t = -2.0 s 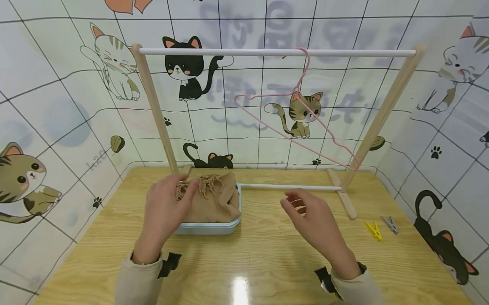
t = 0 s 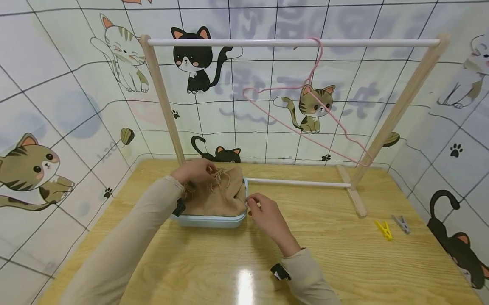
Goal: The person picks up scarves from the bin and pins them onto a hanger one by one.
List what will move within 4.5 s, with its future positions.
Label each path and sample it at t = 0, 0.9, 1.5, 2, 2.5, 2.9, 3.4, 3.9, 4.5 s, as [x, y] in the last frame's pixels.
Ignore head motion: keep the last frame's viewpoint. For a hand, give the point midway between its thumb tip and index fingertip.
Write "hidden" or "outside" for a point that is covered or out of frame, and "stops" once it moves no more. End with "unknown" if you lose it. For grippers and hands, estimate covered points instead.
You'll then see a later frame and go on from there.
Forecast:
tan fringed scarf: [214, 192] [215, 193] [216, 193] [216, 194] [216, 189] [213, 184] [211, 178] [211, 186] [212, 189]
left hand: [220, 176] [216, 191] [215, 186] [218, 189] [210, 173] [202, 169] [188, 159] [188, 163] [184, 170]

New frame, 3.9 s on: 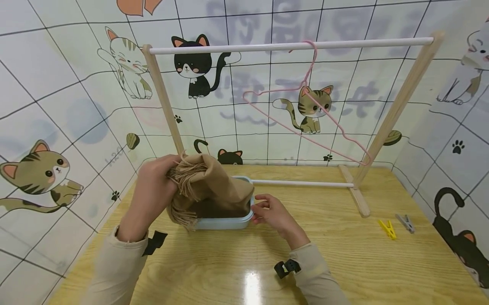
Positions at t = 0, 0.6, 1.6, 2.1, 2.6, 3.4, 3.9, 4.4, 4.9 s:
left hand: [187, 165] [184, 171] [182, 161] [176, 161] [177, 159] [175, 161] [177, 160] [179, 161] [181, 160]
right hand: [256, 203] [256, 205] [256, 205] [254, 205] [257, 197] [273, 179] [286, 174] [312, 165] [344, 157]

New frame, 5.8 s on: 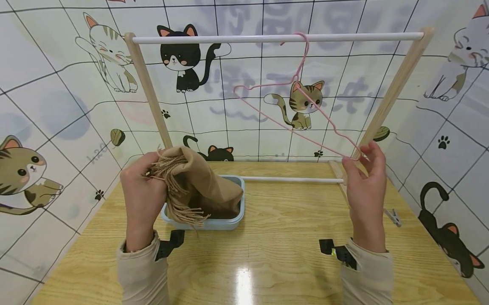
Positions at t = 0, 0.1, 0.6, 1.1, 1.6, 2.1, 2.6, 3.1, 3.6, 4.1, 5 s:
pink wire hanger: [296, 106] [296, 106] [294, 107] [290, 109] [287, 111] [286, 111] [285, 108] [283, 106] [280, 110] [277, 119] [270, 128]
right hand: [362, 148] [361, 148] [347, 151] [333, 156] [328, 155] [325, 155] [326, 157] [331, 157] [333, 160] [337, 164] [341, 166]

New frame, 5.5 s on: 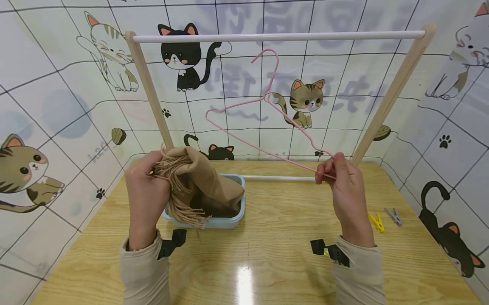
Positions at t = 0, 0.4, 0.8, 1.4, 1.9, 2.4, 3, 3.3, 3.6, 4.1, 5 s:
tan fringed scarf: [198, 181] [199, 181] [205, 176] [217, 173] [228, 164] [238, 165] [244, 152] [244, 154] [242, 165] [235, 186] [224, 185]
pink wire hanger: [268, 127] [268, 129] [264, 128] [253, 134] [245, 133] [238, 136] [220, 152] [219, 152] [225, 144] [233, 143] [241, 142]
left hand: [174, 158] [176, 156] [184, 143] [204, 137] [216, 119] [236, 125] [242, 95] [244, 99] [249, 109] [254, 122] [198, 131]
right hand: [334, 164] [339, 165] [338, 165] [335, 165] [334, 167] [327, 171] [312, 181] [311, 180] [314, 175] [316, 172] [329, 171]

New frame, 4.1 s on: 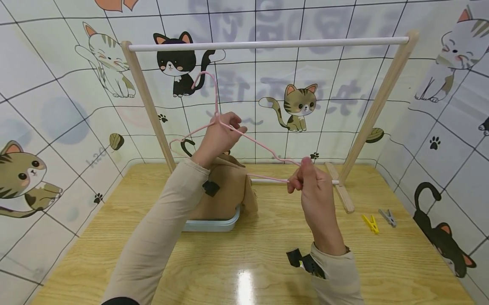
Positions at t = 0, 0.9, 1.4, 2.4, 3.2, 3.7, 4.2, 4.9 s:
tan fringed scarf: [228, 188] [216, 187] [213, 188] [208, 188] [216, 186] [220, 186] [214, 180] [221, 189]
pink wire hanger: [225, 147] [233, 146] [235, 147] [242, 156] stops
left hand: [247, 125] [192, 135] [197, 148] [198, 148] [204, 181] [203, 171] [193, 142] [228, 171]
right hand: [306, 174] [318, 173] [320, 170] [295, 187] [302, 184] [301, 184] [306, 184] [308, 183]

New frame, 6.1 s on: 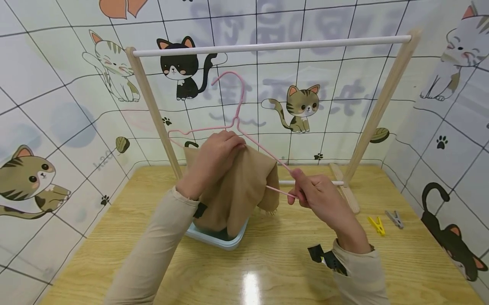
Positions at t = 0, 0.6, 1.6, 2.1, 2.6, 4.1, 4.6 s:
tan fringed scarf: [233, 187] [233, 195] [232, 191] [232, 193] [229, 194] [253, 179] [271, 185]
pink wire hanger: [235, 152] [239, 149] [250, 145] [249, 148] [247, 151] [300, 129] [319, 132]
light blue plastic bin: [215, 218] [215, 218] [208, 218] [207, 220] [201, 223] [186, 210] [185, 210]
left hand: [247, 146] [245, 169] [183, 202] [183, 210] [182, 212] [167, 203] [163, 205]
right hand: [302, 188] [306, 183] [315, 181] [318, 181] [317, 183] [373, 184] [395, 189]

